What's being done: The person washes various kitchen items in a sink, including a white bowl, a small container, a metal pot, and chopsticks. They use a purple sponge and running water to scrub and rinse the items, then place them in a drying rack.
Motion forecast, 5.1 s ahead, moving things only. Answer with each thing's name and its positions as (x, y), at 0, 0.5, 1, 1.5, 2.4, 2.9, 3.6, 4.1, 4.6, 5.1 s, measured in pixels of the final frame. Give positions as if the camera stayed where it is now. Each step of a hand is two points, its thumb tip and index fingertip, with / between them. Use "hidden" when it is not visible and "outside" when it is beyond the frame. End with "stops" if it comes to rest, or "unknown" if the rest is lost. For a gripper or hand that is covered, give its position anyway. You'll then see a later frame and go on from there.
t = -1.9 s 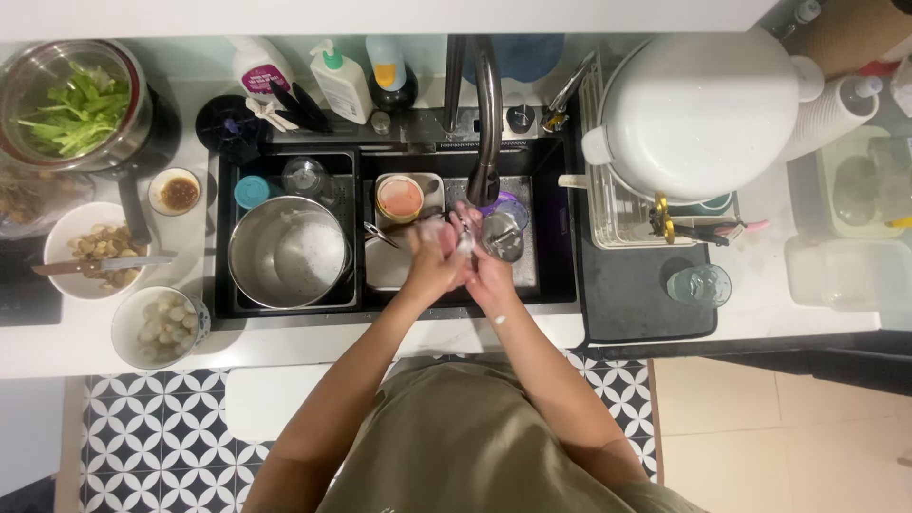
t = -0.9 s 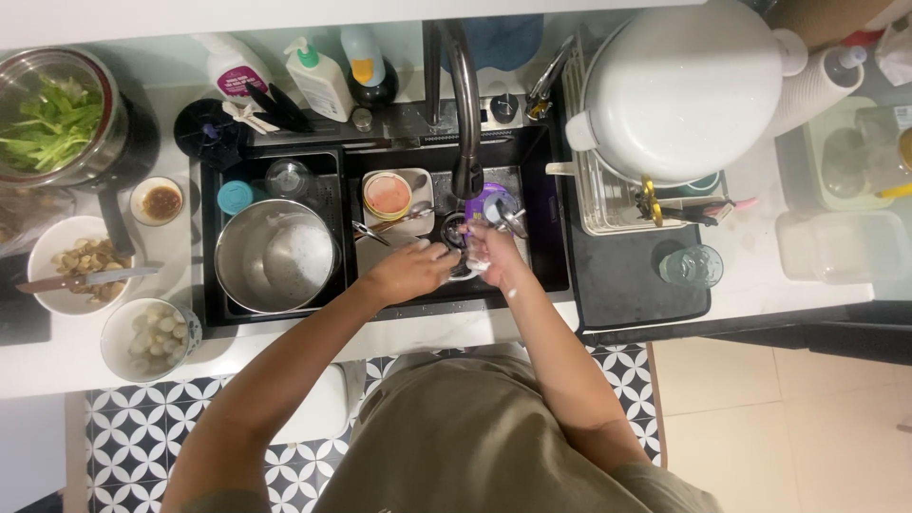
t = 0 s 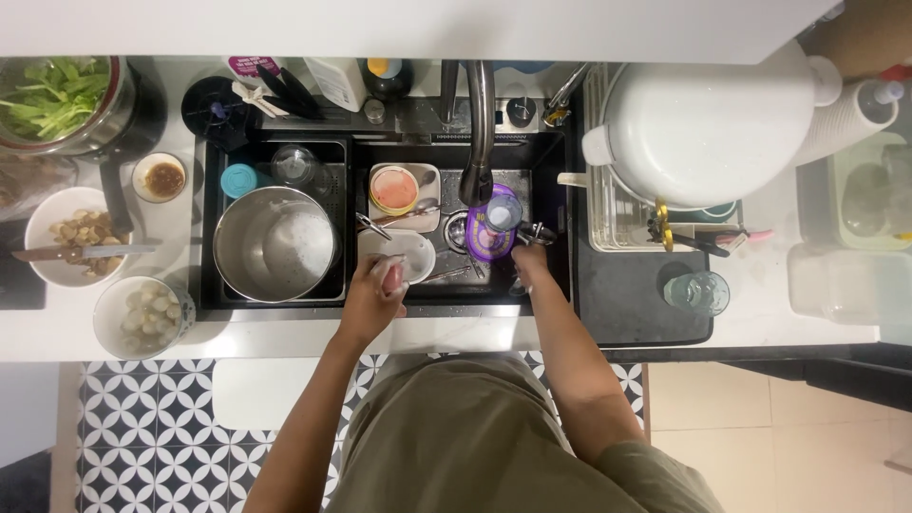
pink sponge: (392, 276) (369, 273) (259, 241) (301, 239) (406, 218) (401, 222) (444, 253) (299, 240) (316, 252) (290, 223)
metal spoon: (450, 272) hidden hidden hidden (424, 242) (457, 234) (460, 266) (498, 271) hidden hidden
shiny metal utensil: (373, 227) (373, 227) (373, 227) (373, 227) (373, 227) (373, 227) (373, 227) (373, 227) (391, 232) (412, 237)
left hand: (407, 286)/(402, 258) (392, 287)/(359, 270) (288, 244)/(251, 232) (314, 258)/(310, 243) (410, 205)/(412, 233) (410, 208)/(389, 203) (437, 262)/(442, 249) (312, 237)/(274, 224) (321, 269)/(306, 236) (296, 224)/(288, 232)
right hand: (515, 253)/(514, 253) (509, 254)/(517, 251) (460, 265)/(463, 260) (459, 265)/(469, 263) (430, 264)/(416, 245) (462, 251)/(453, 233) (461, 260)/(450, 252) (476, 213)/(469, 223) (384, 238)/(389, 239) (411, 248)/(413, 241)

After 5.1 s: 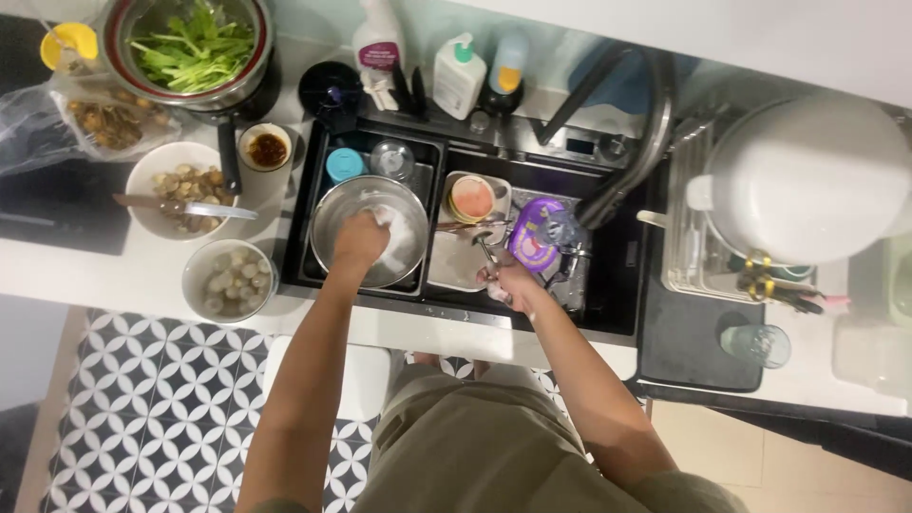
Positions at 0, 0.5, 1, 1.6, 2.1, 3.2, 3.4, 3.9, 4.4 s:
pink sponge: (379, 219) (499, 238) (517, 252) (513, 242) (514, 248) (466, 266) (403, 241) (378, 238) (381, 228)
shiny metal utensil: (487, 252) (516, 276) (519, 276) (546, 304) (533, 263) (551, 248) (542, 242) stops
left hand: (387, 222)/(373, 227) (518, 231)/(512, 238) (532, 254)/(524, 245) (521, 243)/(503, 208) (516, 252)/(509, 245) (472, 252)/(463, 251) (423, 231)/(397, 232) (381, 254)/(372, 247) (389, 239)/(371, 226)
right hand: (489, 263)/(486, 257) (517, 294)/(505, 270) (509, 297)/(505, 298) (540, 252)/(539, 266) (528, 254)/(523, 268) (574, 239)/(556, 247) (582, 284)/(556, 283) (484, 312)/(487, 305) (495, 264)/(501, 260)

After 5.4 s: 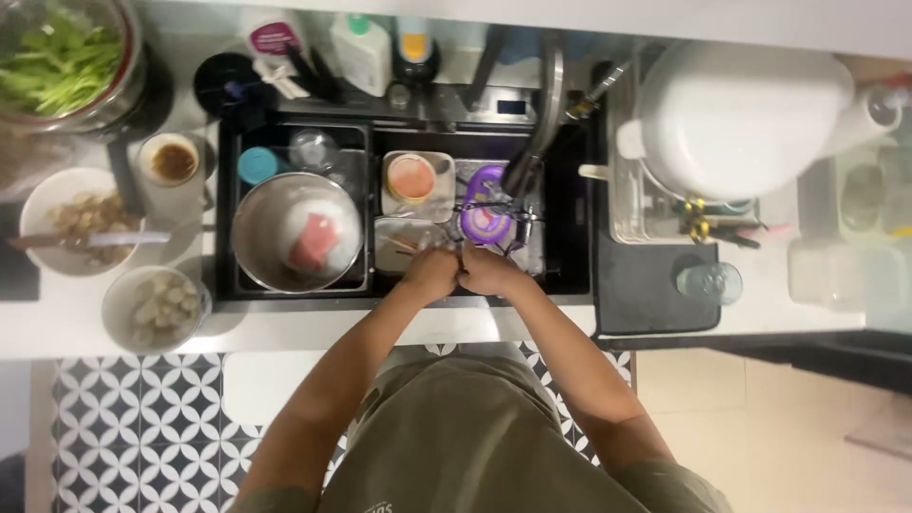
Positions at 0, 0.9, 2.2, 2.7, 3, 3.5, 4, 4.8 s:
pink sponge: (315, 241) (315, 241) (323, 235) (322, 204) (419, 195) (417, 190) (408, 182) (415, 198)
bunch of wooden chopsticks: (425, 252) (471, 238) (431, 242) (443, 217) (442, 223) (452, 234) (455, 241) (455, 232)
left hand: (455, 274)/(452, 273) (483, 230)/(486, 233) (337, 263)/(321, 231) (337, 209)/(337, 217) (446, 198)/(424, 199) (429, 189)/(417, 196) (434, 185)/(426, 180) (437, 195)/(431, 198)
right hand: (463, 277)/(469, 242) (466, 266)/(464, 236) (413, 244)/(420, 241) (443, 232)/(435, 233) (437, 238)/(431, 237) (459, 249)/(454, 262) (453, 232)/(467, 259) (464, 244)/(469, 244)

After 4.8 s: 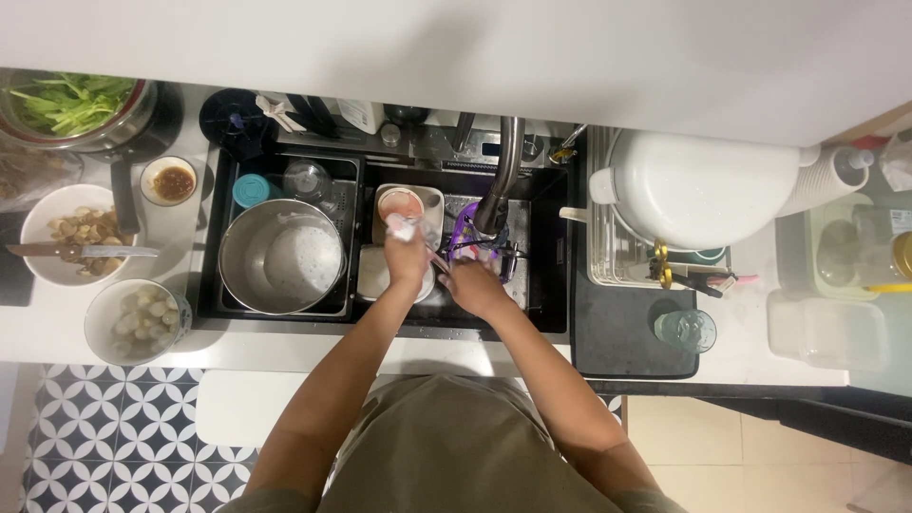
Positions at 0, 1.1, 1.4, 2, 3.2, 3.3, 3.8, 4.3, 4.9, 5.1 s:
pink sponge: (402, 228) (374, 255) (369, 256) (283, 241) (302, 258) (299, 256) (390, 245) (430, 265) (418, 289) (409, 293)
white oval container: (388, 274) (388, 274) (388, 274) (388, 274) (418, 297) (412, 290) (425, 272) (416, 262) (421, 242) (425, 253)
bunch of wooden chopsticks: (437, 262) (517, 210) (528, 202) stops
left hand: (423, 226)/(418, 229) (392, 250)/(383, 252) (387, 254)/(379, 256) (298, 230)/(281, 233) (308, 260)/(300, 258) (303, 255)/(294, 257) (408, 252)/(400, 239) (448, 280)/(442, 259) (386, 251)/(412, 258) (425, 265)/(408, 259)
right hand: (445, 274)/(451, 275) (508, 216)/(512, 215) (512, 208)/(515, 207) (533, 230)/(534, 237) (434, 281)/(435, 281) (433, 275)/(435, 276) (441, 273)/(440, 265) (437, 279)/(439, 268) (424, 279)/(422, 260) (426, 301)/(420, 294)

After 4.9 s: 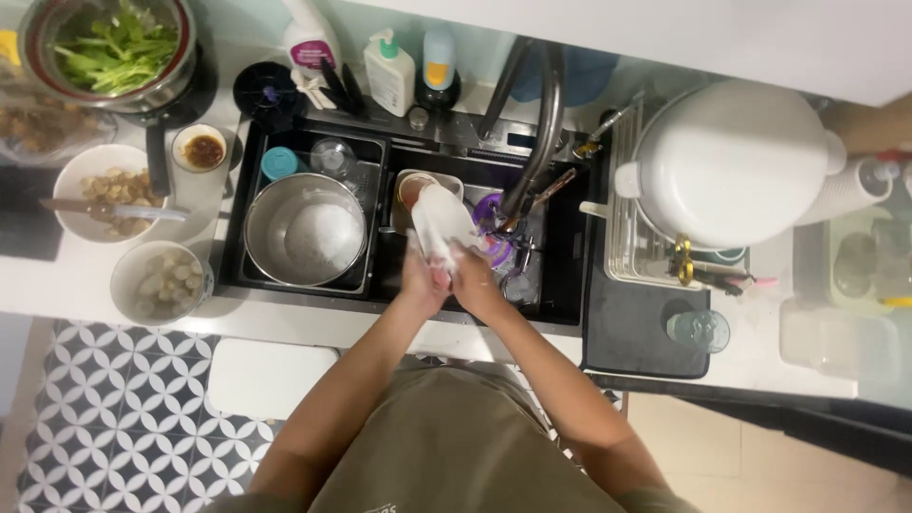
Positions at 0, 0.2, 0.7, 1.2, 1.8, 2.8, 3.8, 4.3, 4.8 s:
pink sponge: (436, 274) (426, 278) (400, 252) (443, 225) (459, 244) (439, 221) (455, 283) (421, 264) (336, 248)
white oval container: (443, 227) (446, 238) (456, 239) (466, 252) (483, 251) (459, 259) (455, 246) (439, 270) (414, 268)
left hand: (408, 233)/(431, 243) (444, 251)/(427, 245) (418, 244)/(397, 249) (458, 236)/(456, 229) (469, 279)/(460, 266) (461, 216)/(457, 214) (473, 298)/(467, 301) (426, 283)/(422, 271) (344, 252)/(330, 264)
right hand: (444, 263)/(443, 245) (445, 285)/(439, 278) (481, 247)/(492, 222) (513, 251)/(508, 238) (519, 231)/(517, 230) (456, 263)/(467, 235) (482, 244)/(462, 257) (464, 268)/(464, 247) (437, 223)/(431, 197)

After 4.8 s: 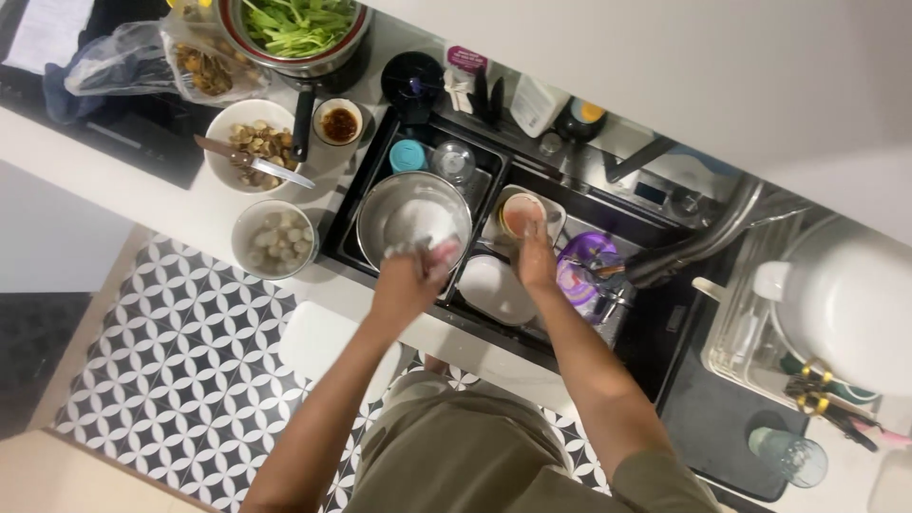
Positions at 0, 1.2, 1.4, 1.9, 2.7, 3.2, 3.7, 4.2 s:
pink sponge: (440, 256) (564, 280) (548, 255) (550, 291) (583, 313) (578, 308) (571, 301) (568, 304)
small round bowl with pinkish inside: (523, 215) (552, 278) (557, 279) (568, 289) (582, 316) (584, 306) (565, 295) (563, 307)
left hand: (448, 264)/(430, 269) (561, 299)/(557, 282) (574, 247)/(565, 242) (559, 277)/(550, 255) (570, 315)/(565, 317) (551, 325)/(557, 325) (558, 336)/(570, 320) (554, 312)/(554, 313)
right hand: (527, 245)/(530, 217) (545, 290)/(545, 282) (553, 299)/(550, 290) (578, 307)/(606, 275) (611, 275)/(572, 296) (619, 286)/(591, 282) (601, 279)/(578, 284) (596, 279)/(575, 286)

